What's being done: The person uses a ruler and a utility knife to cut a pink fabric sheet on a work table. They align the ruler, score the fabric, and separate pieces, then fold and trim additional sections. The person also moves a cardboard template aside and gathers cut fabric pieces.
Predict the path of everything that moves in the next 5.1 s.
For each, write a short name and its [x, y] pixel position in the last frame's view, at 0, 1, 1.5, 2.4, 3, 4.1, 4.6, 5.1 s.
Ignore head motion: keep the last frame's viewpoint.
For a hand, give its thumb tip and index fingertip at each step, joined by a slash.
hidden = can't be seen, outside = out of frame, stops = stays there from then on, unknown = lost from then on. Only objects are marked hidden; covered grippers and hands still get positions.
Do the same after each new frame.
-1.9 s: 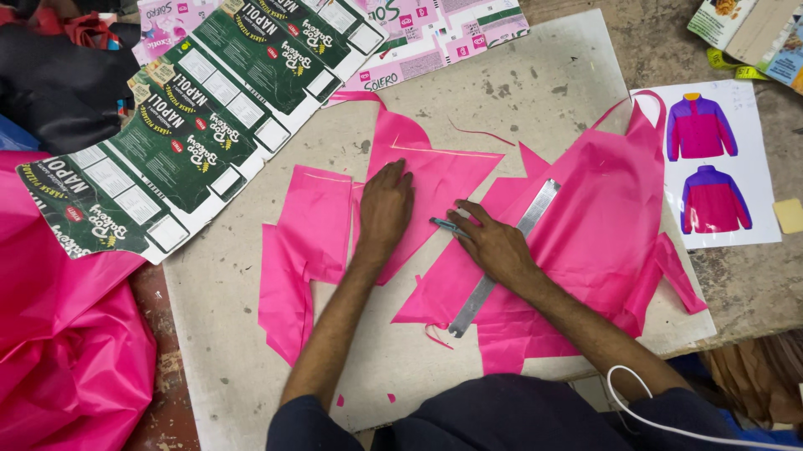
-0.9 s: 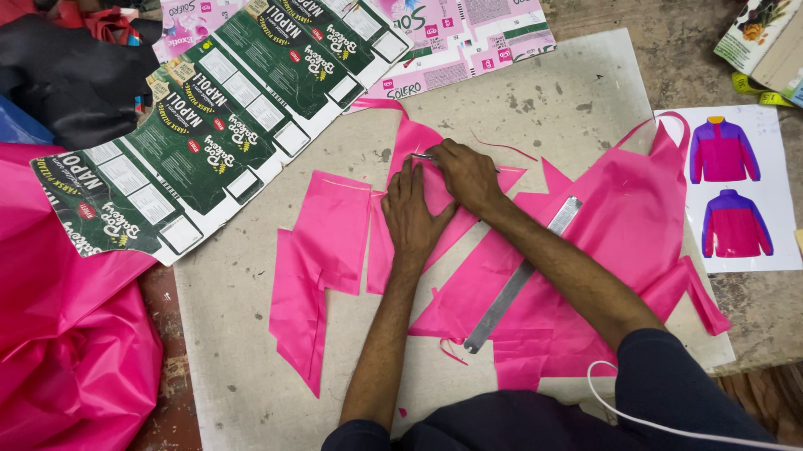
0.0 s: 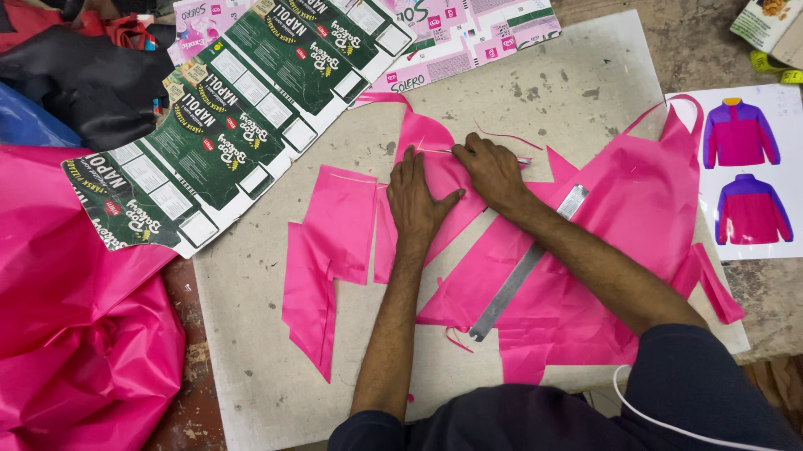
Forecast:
teal utility knife: [483, 155] [549, 120] [490, 168] [458, 162] [427, 175] [442, 178] [429, 181] [439, 176]
thin pink fabric strip: hidden [521, 128] [534, 108] stops
left hand: [463, 195]/[419, 155] [468, 186]/[425, 145] [464, 186]/[428, 147] [447, 218]/[416, 195] [449, 223]/[418, 199] [448, 223]/[417, 200] [448, 226]/[417, 201] [454, 227]/[421, 201]
right hand: [470, 163]/[460, 150] [551, 130]/[543, 112] [474, 181]/[476, 162] [466, 173]/[446, 160] [427, 181]/[415, 173] [444, 180]/[432, 173] [425, 191]/[410, 181] [442, 188]/[425, 182]

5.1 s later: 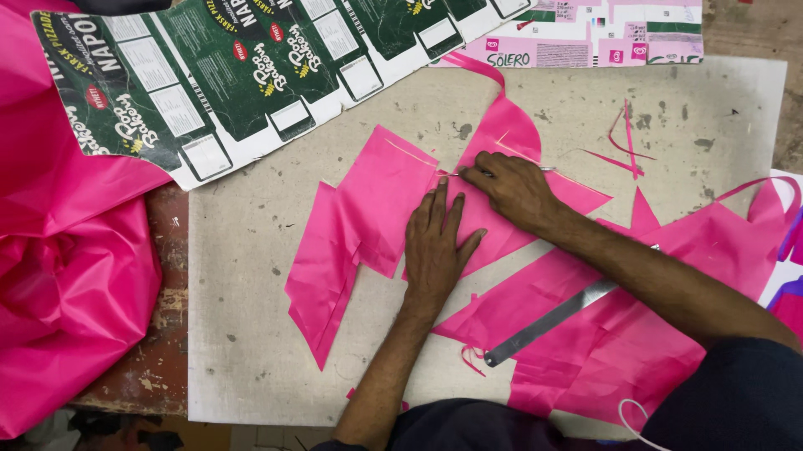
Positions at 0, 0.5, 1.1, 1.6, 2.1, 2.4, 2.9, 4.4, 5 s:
teal utility knife: [483, 172] [504, 165] [509, 162] [508, 162] [511, 159] [511, 159] [514, 141] [637, 115] [594, 137]
triangular pink fabric panel: [498, 223] [498, 223] [498, 223] [498, 223] [498, 223] [498, 223] [498, 223] [506, 207] [481, 209]
curved pink fabric scrap with a tail: hidden hidden hidden hidden hidden hidden [495, 104] [564, 18] [454, 178]
left hand: [484, 233]/[459, 195] [487, 234]/[461, 196] [486, 236]/[456, 170] [481, 236]/[460, 168] [482, 237]/[455, 169] [481, 236]/[454, 171] [483, 234]/[457, 168] [479, 211]/[447, 149] [464, 194]/[440, 137]
right hand: [482, 185]/[466, 173] [501, 182]/[482, 170] [505, 181]/[485, 170] [497, 184]/[482, 173] [504, 183]/[481, 170] [503, 184]/[480, 171] [509, 168]/[488, 160] [586, 78]/[584, 53] [522, 180]/[537, 166]

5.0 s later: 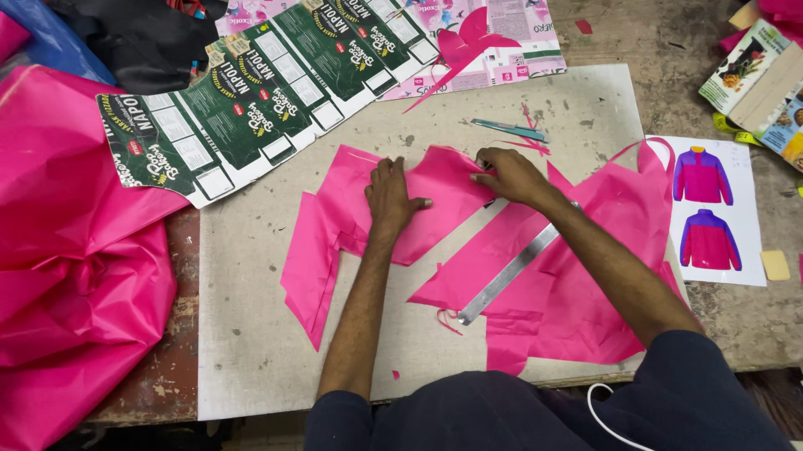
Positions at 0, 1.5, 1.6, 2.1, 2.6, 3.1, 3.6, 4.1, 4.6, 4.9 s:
triangular pink fabric panel: [439, 200] [413, 295] [413, 293] [418, 292] [412, 282] [405, 256] [403, 301] [397, 298] stops
left hand: [431, 205]/[402, 162] [355, 291]/[360, 271] [356, 289]/[361, 274] [358, 287]/[365, 278] [344, 268]/[353, 254] [332, 233]/[340, 230] [334, 305]/[340, 296] [344, 312]/[338, 287] [351, 302]/[337, 288] [348, 299]/[335, 291]
right hand: [474, 183]/[484, 171] [473, 304]/[477, 290] [475, 301]/[479, 288] [485, 303]/[484, 289] [502, 292]/[500, 277] [503, 261]/[500, 262] [481, 330]/[474, 319] [477, 326]/[477, 312] stops

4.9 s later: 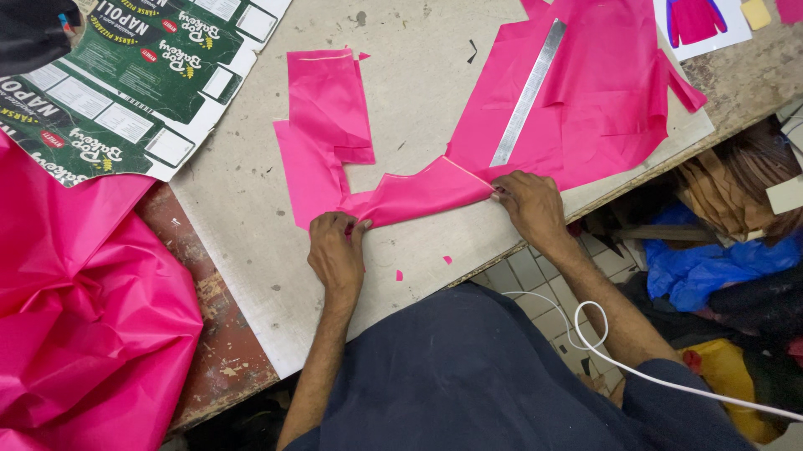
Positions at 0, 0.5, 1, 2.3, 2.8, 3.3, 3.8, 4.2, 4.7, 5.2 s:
triangular pink fabric panel: [420, 194] [424, 190] [424, 189] [425, 188] [425, 185] [422, 187] [427, 184] [421, 177] [383, 207] [371, 239]
left hand: [367, 224]/[352, 222] [365, 220]/[355, 218] [365, 220]/[354, 220] [365, 219]/[344, 215] [365, 217]/[349, 217] [367, 218]/[357, 205] [385, 230]/[385, 209] [375, 218]/[376, 215] [344, 248]/[342, 240] [340, 290]/[335, 275]
right hand: [495, 197]/[496, 183] [495, 194]/[500, 184] [496, 193]/[501, 187] [496, 192]/[504, 186] [494, 191]/[504, 182] [494, 198]/[481, 188] [488, 204]/[483, 189] [492, 190]/[478, 180] [455, 210]/[446, 202] [448, 237]/[426, 226]

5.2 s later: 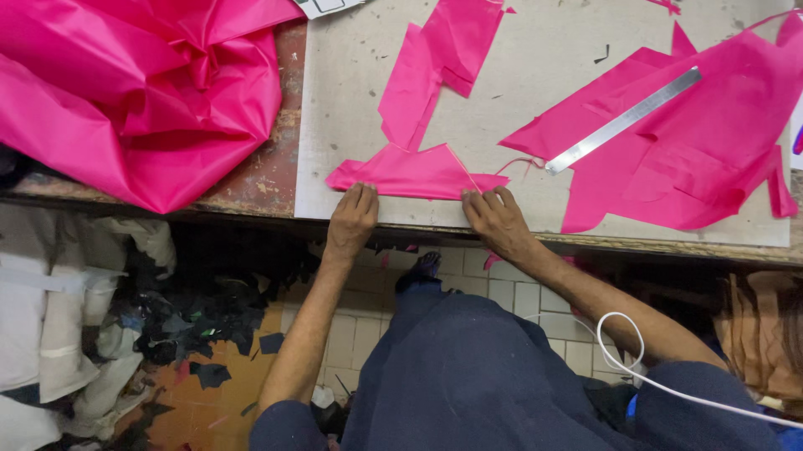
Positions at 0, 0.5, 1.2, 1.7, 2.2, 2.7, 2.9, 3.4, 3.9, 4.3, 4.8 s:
left hand: [367, 201]/[371, 186] [366, 205]/[372, 182] [390, 188]/[372, 169] [395, 185]/[370, 166] [395, 183]/[369, 165] [393, 183]/[371, 158] [385, 183]/[384, 156] [402, 190]/[405, 170] [410, 189]/[400, 166] [434, 181]/[411, 165] [464, 194]/[450, 171]
right hand: [479, 212]/[467, 191] [480, 215]/[468, 191] [472, 201]/[463, 184] [469, 197]/[464, 180] [465, 186]/[475, 171] [472, 191]/[467, 178] [478, 199]/[468, 180] [481, 201]/[469, 182] [485, 205]/[470, 183] [484, 209]/[471, 186] [491, 230]/[476, 198]

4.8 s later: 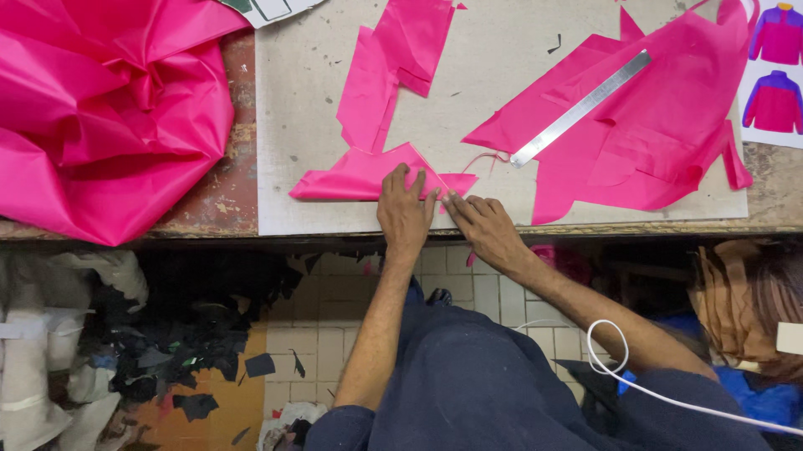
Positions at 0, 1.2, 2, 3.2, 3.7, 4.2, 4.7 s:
teal utility knife: hidden outside [465, 191] [497, 172] [450, 179] [469, 193] [337, 257]
triangular pink fabric panel: [376, 177] [376, 188] [372, 177] [372, 173] [373, 179] [400, 194] [414, 200]
left hand: [436, 193]/[420, 172] [448, 212]/[423, 183] [448, 200]/[422, 171] [448, 194]/[423, 165] [413, 198]/[422, 175] [374, 193]/[388, 179] [376, 195]/[387, 196]
right hand: [467, 228]/[449, 197] outside [464, 203]/[456, 182] [506, 190]/[505, 173] [434, 192]/[448, 188] [452, 205]/[466, 197] [335, 259]/[349, 245]

